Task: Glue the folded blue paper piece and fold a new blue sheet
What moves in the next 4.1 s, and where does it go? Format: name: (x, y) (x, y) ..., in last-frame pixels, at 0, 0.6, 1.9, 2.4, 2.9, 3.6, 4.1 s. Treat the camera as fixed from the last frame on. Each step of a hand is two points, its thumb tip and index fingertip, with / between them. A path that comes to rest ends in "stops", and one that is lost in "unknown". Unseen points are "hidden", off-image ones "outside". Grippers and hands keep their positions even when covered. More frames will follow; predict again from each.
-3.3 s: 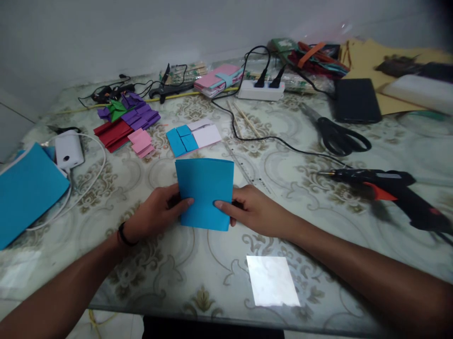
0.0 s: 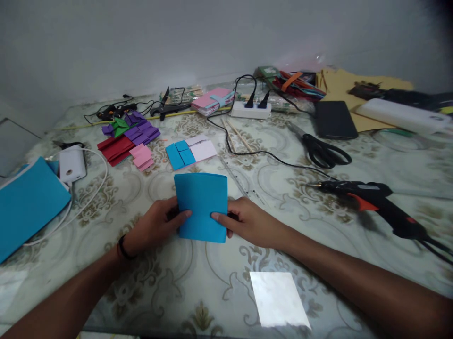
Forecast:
right hand: (208, 216)/(221, 230) (209, 216)/(221, 230) (209, 216)/(221, 231) (211, 208)/(224, 227) (214, 203)/(228, 231) stops

